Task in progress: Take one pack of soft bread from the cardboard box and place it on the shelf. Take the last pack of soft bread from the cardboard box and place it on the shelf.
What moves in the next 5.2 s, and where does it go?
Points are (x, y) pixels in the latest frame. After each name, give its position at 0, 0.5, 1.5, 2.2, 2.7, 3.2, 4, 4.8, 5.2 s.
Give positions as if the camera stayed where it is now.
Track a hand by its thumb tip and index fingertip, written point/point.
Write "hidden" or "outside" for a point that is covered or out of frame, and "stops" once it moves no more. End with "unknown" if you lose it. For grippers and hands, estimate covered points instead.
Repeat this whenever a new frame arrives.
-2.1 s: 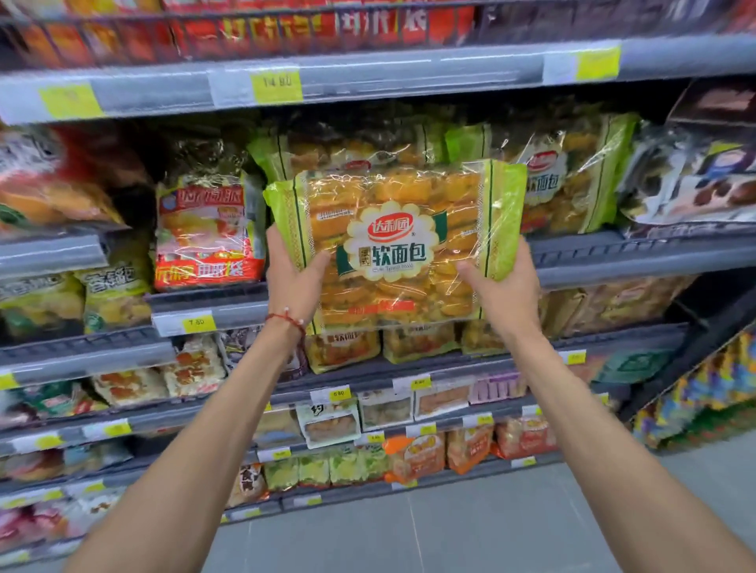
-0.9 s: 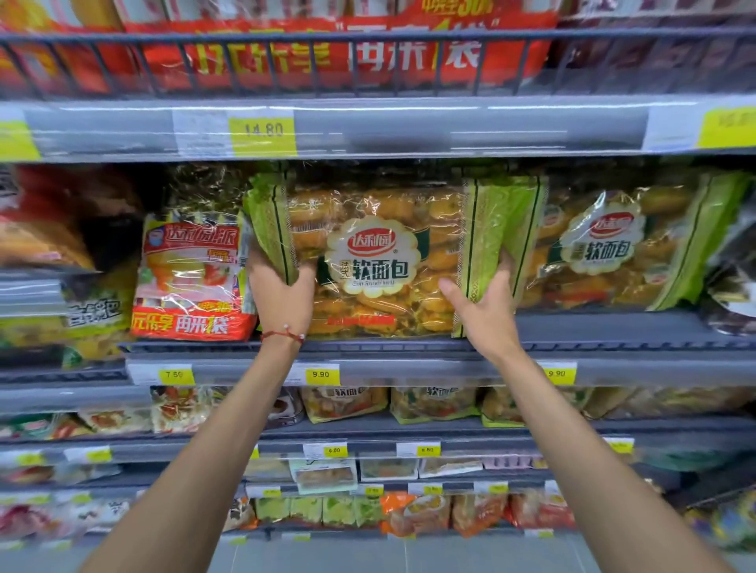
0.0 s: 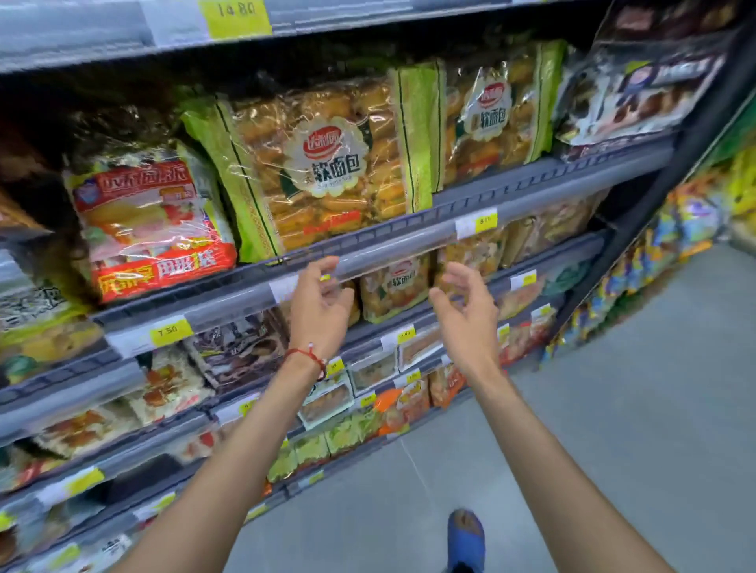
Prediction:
left hand: (345, 287)/(338, 259) (470, 509)/(485, 485) outside outside outside outside outside outside outside
right hand: (435, 290)/(444, 267) outside/(564, 560) outside outside outside outside outside outside outside

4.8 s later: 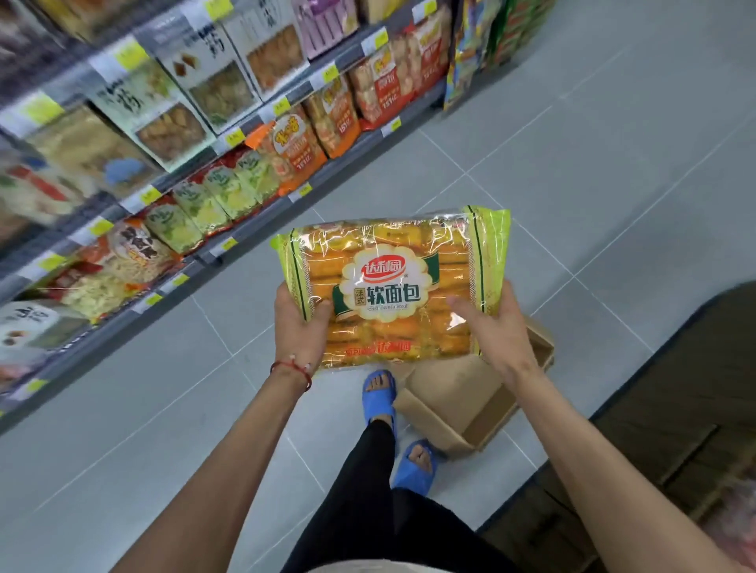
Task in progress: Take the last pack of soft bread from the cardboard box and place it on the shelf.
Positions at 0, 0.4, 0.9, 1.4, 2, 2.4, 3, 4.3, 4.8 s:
large green-edged pack of orange soft bread: (390, 286) (282, 192) outside outside outside outside outside outside outside
left hand: (328, 297)/(311, 278) (182, 224)/(117, 169) outside outside outside outside outside outside outside
right hand: (447, 289)/(472, 266) (380, 202)/(421, 153) outside outside outside outside outside outside outside

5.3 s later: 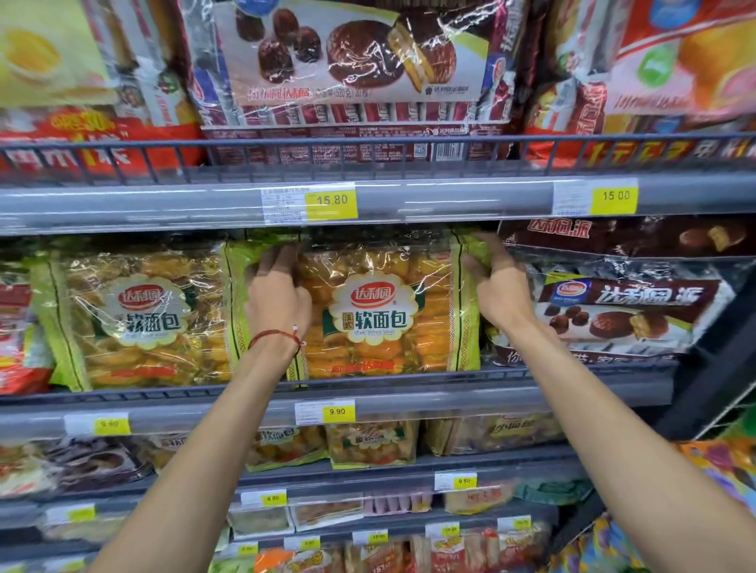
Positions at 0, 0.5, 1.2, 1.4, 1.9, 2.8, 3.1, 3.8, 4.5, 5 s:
left hand: (291, 290)/(298, 272) (299, 293)/(297, 262) (321, 276)/(336, 253) (314, 278)/(322, 265) (292, 282)/(295, 277) (340, 342)/(311, 298) (349, 343)/(316, 286) (355, 345)/(336, 296) (366, 339)/(359, 288) (175, 321)/(168, 293)
right hand: (470, 261)/(473, 234) (467, 274)/(473, 255) (442, 276)/(448, 262) (443, 273)/(452, 258) (448, 253)/(459, 253) (431, 347)/(461, 286) (425, 349)/(462, 282) (410, 354)/(433, 294) (393, 348)/(411, 293) (251, 328)/(255, 295)

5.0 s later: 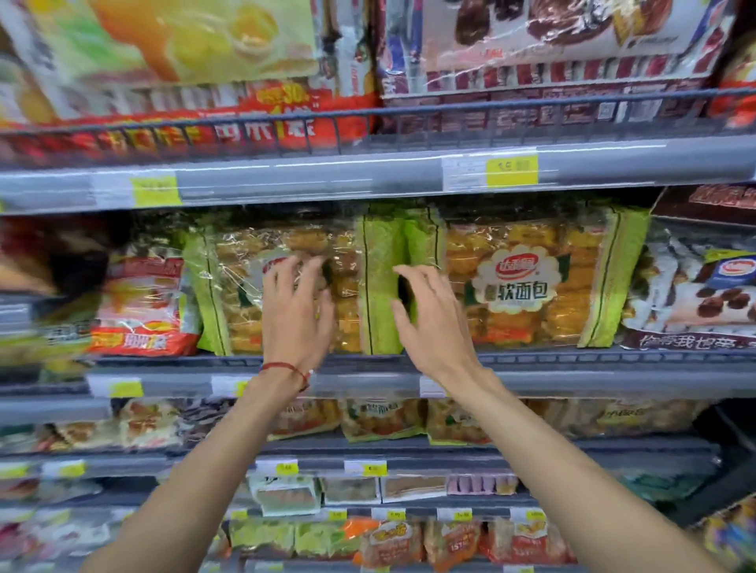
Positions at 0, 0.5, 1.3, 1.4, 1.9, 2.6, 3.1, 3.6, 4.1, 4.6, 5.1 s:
large green-edged pack of yellow soft bread: (293, 287) (290, 284) (311, 284) (311, 285) (317, 285) (323, 284) (332, 283) (334, 282) (308, 283) (299, 280) (296, 276)
large green-edged pack of orange soft bread: (520, 280) (520, 280) (520, 280) (520, 280) (520, 280) (520, 280) (520, 280) (520, 280) (526, 279) (523, 277) (497, 277)
left hand: (323, 291)/(316, 265) (224, 260)/(199, 223) (201, 244)/(206, 235) (203, 243)/(208, 238) (222, 241)/(224, 231) (221, 269)/(189, 232) (254, 332)/(219, 291) (285, 331)/(238, 280) (355, 313)/(305, 277) (360, 313)/(304, 268) (384, 393)/(382, 368)
right hand: (396, 300)/(397, 267) (359, 245)/(384, 207) (400, 250)/(390, 226) (398, 246)/(388, 228) (402, 251)/(389, 227) (376, 271)/(414, 231) (351, 329)/(404, 283) (405, 315)/(417, 292) (459, 300)/(503, 270) (455, 299)/(499, 264) (490, 383)/(474, 371)

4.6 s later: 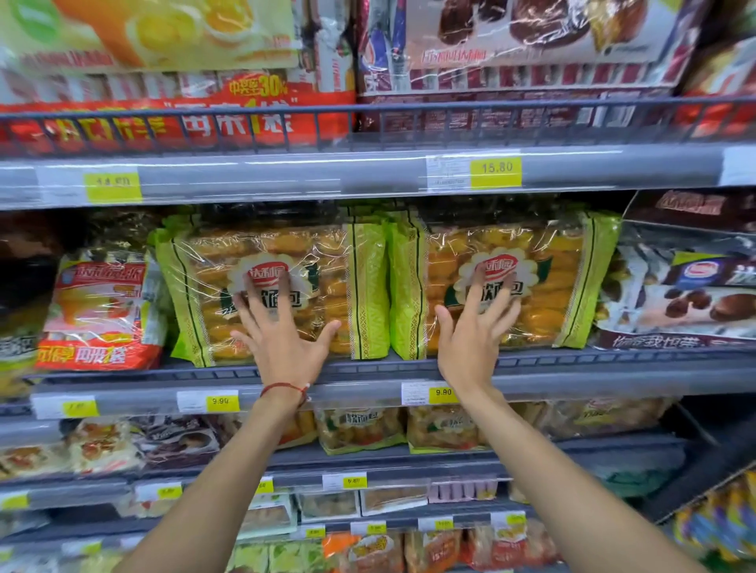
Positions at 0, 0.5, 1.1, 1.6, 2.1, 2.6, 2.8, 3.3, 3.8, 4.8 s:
large green-edged pack of orange soft bread: (501, 281) (478, 300) stops
small clear bag of orange soft bread: (446, 426) (446, 426) (446, 426) (457, 417) stops
left hand: (341, 319)/(282, 273) (368, 402)/(365, 376) (422, 440)/(404, 422) (422, 410)/(413, 403) (416, 405)/(417, 411) (423, 436)/(401, 419) (434, 437)/(416, 407) (424, 446)/(417, 407) (320, 431)/(302, 424) (308, 402)/(309, 403)
right hand: (438, 304)/(481, 268) (475, 388)/(459, 377) (489, 448)/(498, 426) (508, 403)/(512, 387) (503, 399)/(502, 389) (485, 439)/(501, 418) (454, 441)/(496, 406) (449, 439)/(494, 409) (384, 443)/(393, 422) (386, 398)/(388, 398)

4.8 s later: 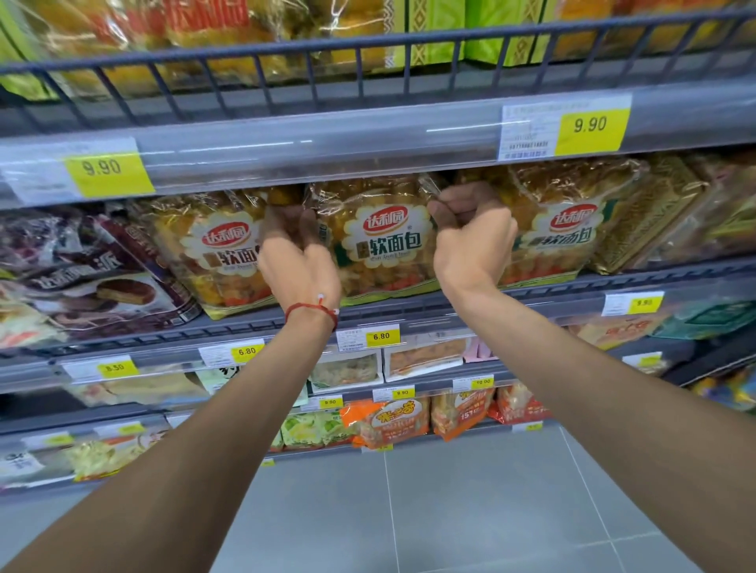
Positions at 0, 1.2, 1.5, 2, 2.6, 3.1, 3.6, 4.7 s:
small clear bag of orange soft bread: (565, 221) (565, 221) (565, 221) (565, 221) (557, 216) (549, 219) (552, 221) (579, 231)
small clear bag of yellow soft bread: (380, 236) (376, 233) (377, 229) (378, 227) (382, 224) (386, 222) (389, 225) (354, 239)
left hand: (302, 212)/(304, 214) (361, 255)/(318, 235) (344, 249)/(308, 214) (366, 276)/(303, 242) (423, 238)/(350, 197) (428, 231)/(349, 197) (419, 257)/(357, 203) outside
right hand: (433, 203)/(439, 197) (411, 245)/(460, 202) (417, 228)/(445, 198) (454, 267)/(453, 247) (495, 252)/(570, 218) (495, 245)/(566, 215) (502, 254)/(570, 215) outside

